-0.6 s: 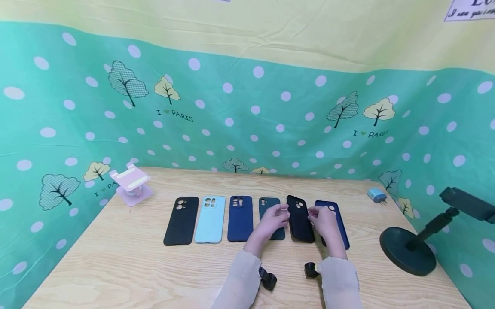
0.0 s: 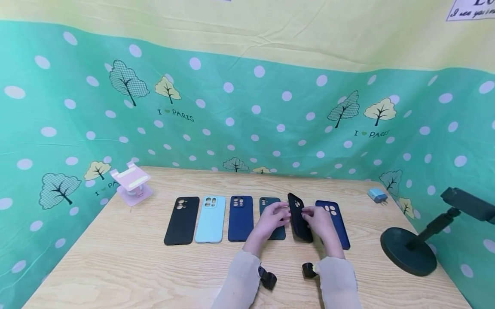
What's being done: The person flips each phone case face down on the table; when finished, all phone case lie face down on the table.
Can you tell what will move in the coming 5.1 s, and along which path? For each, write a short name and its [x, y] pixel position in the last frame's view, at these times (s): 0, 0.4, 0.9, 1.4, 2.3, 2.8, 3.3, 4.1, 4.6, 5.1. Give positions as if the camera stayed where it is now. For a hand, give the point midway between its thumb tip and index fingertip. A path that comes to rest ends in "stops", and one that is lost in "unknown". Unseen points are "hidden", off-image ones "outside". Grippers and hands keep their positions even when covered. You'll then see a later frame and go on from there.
left hand: [286, 208] [286, 208] [286, 207] [288, 210] [292, 216] [292, 216] [292, 215] [292, 214] [308, 215] [323, 222]
right hand: [301, 215] [298, 211] [293, 209] [295, 208] [299, 206] [309, 208] [312, 213] [310, 215] [337, 213] [345, 226]

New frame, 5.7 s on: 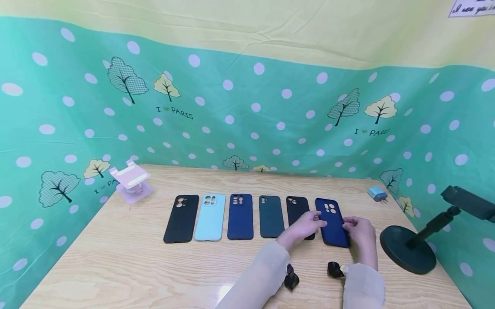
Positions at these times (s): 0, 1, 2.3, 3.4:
right hand: [345, 224] [340, 216] [326, 210] [340, 209]

